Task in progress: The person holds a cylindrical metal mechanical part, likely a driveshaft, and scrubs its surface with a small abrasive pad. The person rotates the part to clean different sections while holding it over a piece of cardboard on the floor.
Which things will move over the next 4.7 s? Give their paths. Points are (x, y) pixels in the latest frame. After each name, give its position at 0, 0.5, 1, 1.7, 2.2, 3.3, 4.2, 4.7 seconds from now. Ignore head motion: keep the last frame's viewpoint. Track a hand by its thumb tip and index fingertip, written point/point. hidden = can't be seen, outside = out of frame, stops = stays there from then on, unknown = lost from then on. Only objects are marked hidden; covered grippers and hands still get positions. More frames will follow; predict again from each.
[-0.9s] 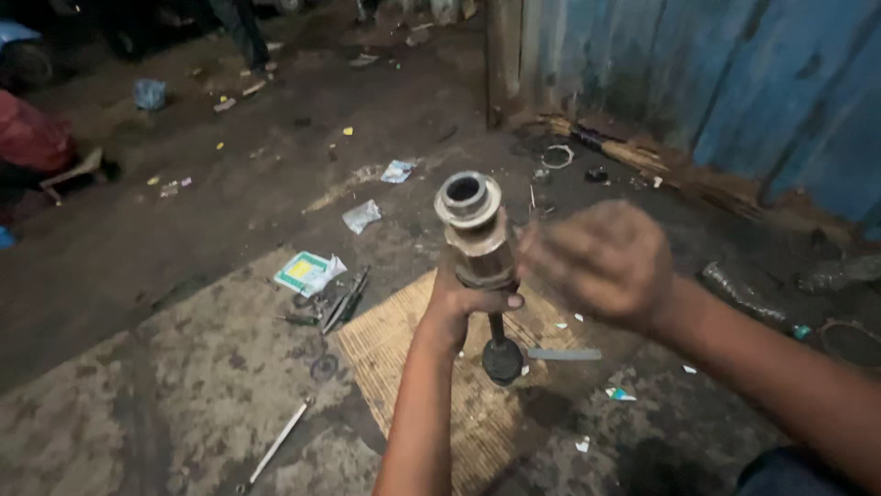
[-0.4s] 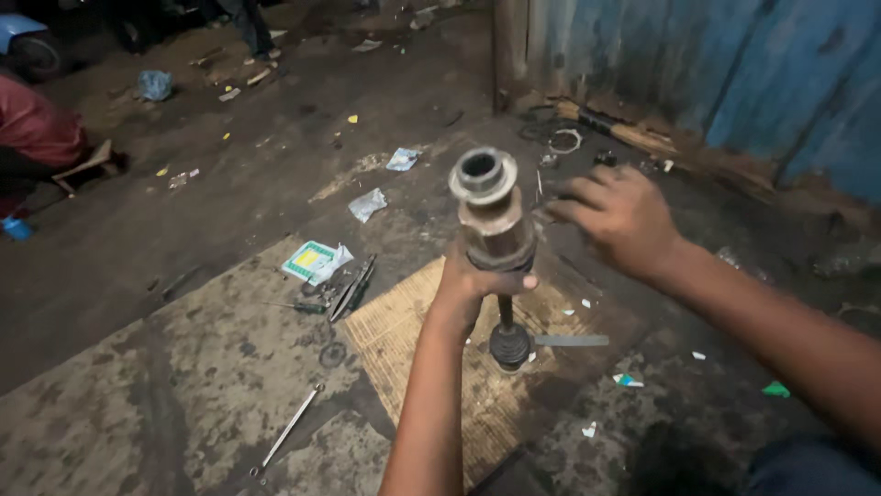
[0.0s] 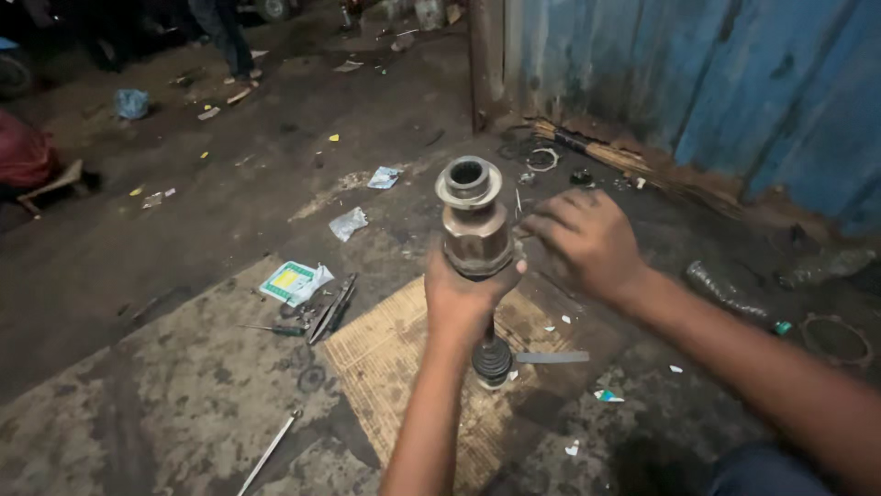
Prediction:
metal driveshaft: (478, 251) (485, 245) (455, 254) (461, 250) (469, 257) (466, 246) (466, 244) (440, 261)
small abrasive pad: (522, 231) (507, 267) hidden hidden hidden (516, 261) hidden hidden
left hand: (524, 265)/(478, 229) (516, 265)/(462, 233) (505, 271)/(450, 224) (497, 268)/(448, 225) (501, 258)/(451, 214) (511, 257)/(417, 234) (491, 256)/(435, 255) (480, 265)/(401, 258)
right hand: (543, 245)/(526, 217) (522, 264)/(512, 248) (559, 224)/(547, 208) (538, 238)/(527, 232) (525, 230)/(528, 222) (537, 272)/(531, 244) (497, 288)/(489, 274) (548, 257)/(529, 243)

